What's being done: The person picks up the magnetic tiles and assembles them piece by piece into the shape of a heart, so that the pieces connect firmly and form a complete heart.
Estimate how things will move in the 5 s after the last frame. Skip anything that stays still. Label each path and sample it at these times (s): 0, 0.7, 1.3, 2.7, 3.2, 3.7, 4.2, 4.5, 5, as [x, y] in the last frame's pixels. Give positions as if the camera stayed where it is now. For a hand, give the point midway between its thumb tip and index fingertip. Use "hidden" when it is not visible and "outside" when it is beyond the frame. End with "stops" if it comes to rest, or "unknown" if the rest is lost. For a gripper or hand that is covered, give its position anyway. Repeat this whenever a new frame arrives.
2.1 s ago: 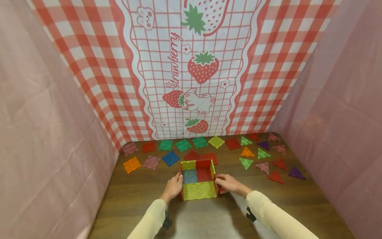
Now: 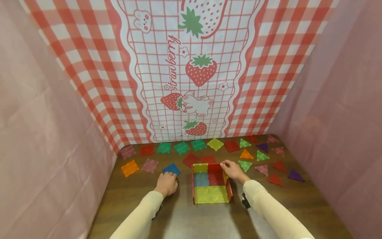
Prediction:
multicolored magnetic tile box: [211, 184] [211, 184] [212, 184] [211, 184] [206, 185] [195, 187] stops
blue square tile: [171, 170] [172, 177] [197, 169] [206, 203] [201, 206] [188, 207] [188, 199] stops
red square tile: [208, 160] [208, 160] [208, 160] [208, 160] [208, 160] [208, 160] [208, 160] [210, 162] [222, 165]
left hand: [179, 178] [173, 178] [199, 168] [206, 198] [198, 181] [182, 174] stops
right hand: [224, 164] [224, 163] [224, 163] [224, 164] [219, 165] [209, 165] [219, 159] [219, 167] [227, 166]

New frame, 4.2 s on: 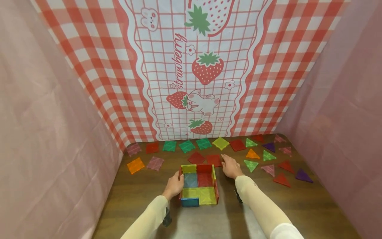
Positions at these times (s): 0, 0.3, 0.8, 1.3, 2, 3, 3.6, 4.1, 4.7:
multicolored magnetic tile box: [199, 185] [199, 186] [199, 186] [199, 185] [204, 181] [204, 179] stops
blue square tile: [190, 202] [190, 202] [190, 202] [190, 202] [190, 202] [190, 202] [190, 202] [190, 202] [200, 196]
red square tile: [214, 161] [216, 161] [227, 165] [227, 165] [235, 159] [215, 191] [214, 194] [214, 194] [217, 194]
left hand: [186, 173] [186, 172] [187, 171] [186, 178] [192, 180] [194, 177] stops
right hand: [224, 158] [225, 166] [232, 165] [232, 167] [243, 161] [222, 187] [222, 191] [223, 191] [226, 167]

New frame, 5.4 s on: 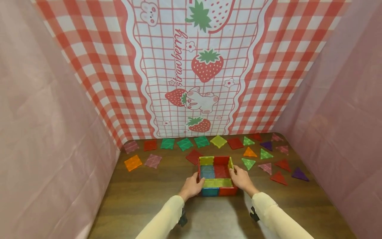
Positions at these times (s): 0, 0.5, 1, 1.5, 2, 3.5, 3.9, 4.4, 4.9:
red square tile: [194, 157] [193, 157] [188, 160] [175, 166] [175, 168] [201, 163] stops
left hand: [206, 175] [196, 164] [190, 169] [178, 169] [178, 172] [202, 167] [202, 165] [190, 158] [163, 169]

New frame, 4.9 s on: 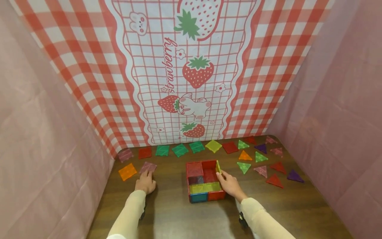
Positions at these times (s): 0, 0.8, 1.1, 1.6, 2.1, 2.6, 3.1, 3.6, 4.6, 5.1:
pink square tile: [148, 169] [158, 175] [160, 177] [179, 158] [209, 158] [213, 166] [213, 167] [212, 167] [199, 166] [199, 166]
left hand: [158, 176] [162, 179] [163, 179] [179, 162] [206, 161] [210, 169] [211, 168] [210, 168] [158, 159] unknown

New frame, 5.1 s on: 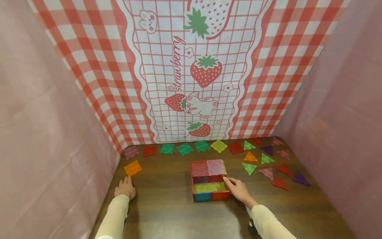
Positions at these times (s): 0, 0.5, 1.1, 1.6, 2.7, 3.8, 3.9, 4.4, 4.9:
multicolored magnetic tile box: [210, 181] [210, 181] [210, 181] [207, 180] [200, 179] [200, 179] [200, 178] [200, 178] [196, 177]
blue square tile: [203, 197] [203, 197] [203, 197] [203, 197] [203, 197] [203, 197] [203, 197] [203, 197] [189, 194]
red square tile: [221, 195] [221, 195] [221, 195] [221, 195] [221, 195] [221, 195] [221, 195] [221, 195] [206, 192]
red square tile: [199, 169] [199, 169] [199, 169] [199, 169] [199, 169] [199, 169] [199, 169] [199, 169] [186, 165]
pink square tile: [216, 167] [216, 167] [216, 167] [216, 167] [216, 167] [216, 167] [216, 167] [216, 167] [201, 164]
orange square tile: [133, 169] [133, 168] [152, 180] [156, 180] [188, 176] [192, 181] [192, 181] [192, 181] [189, 181]
right hand: [228, 177] [228, 177] [228, 177] [225, 175] [218, 173] [218, 173] [218, 173] [218, 172] [213, 173]

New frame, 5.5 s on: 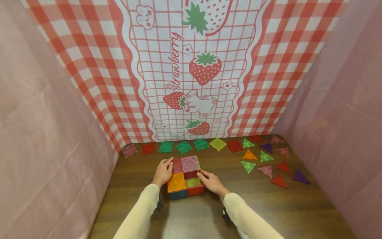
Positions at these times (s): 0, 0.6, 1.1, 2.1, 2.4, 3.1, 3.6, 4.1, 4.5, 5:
red square tile: [235, 146] [235, 146] [234, 146] [225, 156] [225, 157] [224, 171] [203, 167] [193, 177] stops
right hand: [202, 171] [224, 160] [235, 154] [226, 162] [226, 161] [227, 170] [205, 168] [196, 177] [196, 178] [208, 170]

